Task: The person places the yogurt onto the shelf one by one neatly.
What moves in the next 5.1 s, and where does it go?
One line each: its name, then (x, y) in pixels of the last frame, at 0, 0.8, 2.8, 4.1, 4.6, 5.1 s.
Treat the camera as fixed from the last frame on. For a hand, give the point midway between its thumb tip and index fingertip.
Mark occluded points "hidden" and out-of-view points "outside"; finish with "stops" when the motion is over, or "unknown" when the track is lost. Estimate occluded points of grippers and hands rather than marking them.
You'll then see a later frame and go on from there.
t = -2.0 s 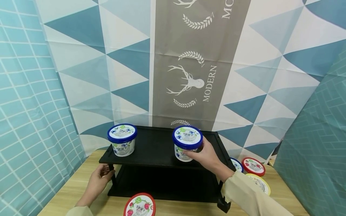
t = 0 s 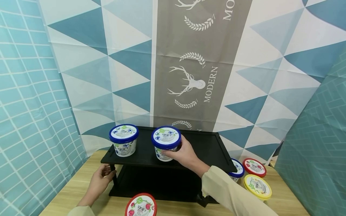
blue-lidded yogurt tub: (166, 143) (160, 142) (154, 141) stops
right hand: (163, 143) (158, 142) (151, 140) (149, 141) (149, 141) (158, 141)

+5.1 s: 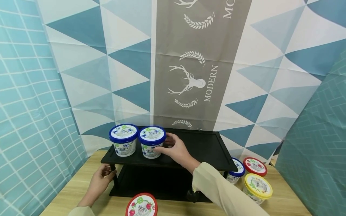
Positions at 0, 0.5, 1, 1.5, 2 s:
right hand: (158, 141) (173, 143) (186, 158) (182, 186) (163, 205)

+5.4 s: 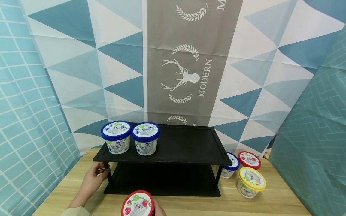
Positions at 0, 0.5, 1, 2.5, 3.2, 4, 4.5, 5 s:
red-lidded yogurt tub: hidden hidden (147, 203) (162, 190) (166, 184) (169, 175) (172, 171) (176, 167)

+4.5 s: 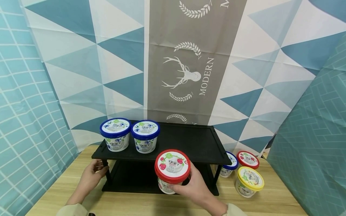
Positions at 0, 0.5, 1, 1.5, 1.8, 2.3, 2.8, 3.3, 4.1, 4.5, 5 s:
red-lidded yogurt tub: (172, 170) (176, 166) (180, 160) (183, 155) (186, 152) (189, 148) (190, 144) (192, 140) (190, 138) (188, 138) (186, 138)
right hand: (169, 171) (174, 167) (177, 162) (181, 157) (183, 154) (186, 151) (187, 147) (191, 144) (190, 138) (188, 138) (186, 138)

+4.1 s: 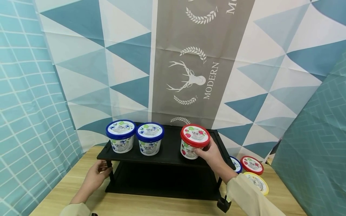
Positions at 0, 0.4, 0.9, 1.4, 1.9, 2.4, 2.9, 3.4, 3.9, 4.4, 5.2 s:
red-lidded yogurt tub: (194, 141) (192, 141) (189, 141) (187, 140) (183, 140) (180, 140) (179, 140) stops
right hand: (194, 141) (192, 141) (190, 141) (187, 140) (184, 140) (180, 139) (179, 140) (178, 140) (178, 141) (177, 141) (194, 139)

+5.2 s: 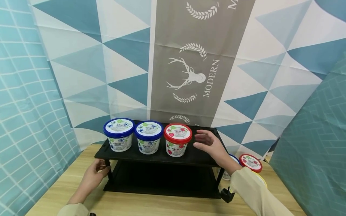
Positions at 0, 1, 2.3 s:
right hand: (194, 137) (237, 149) (267, 179)

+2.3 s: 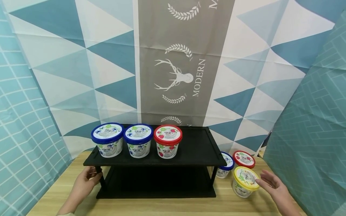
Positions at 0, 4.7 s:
right hand: (260, 174) (241, 187)

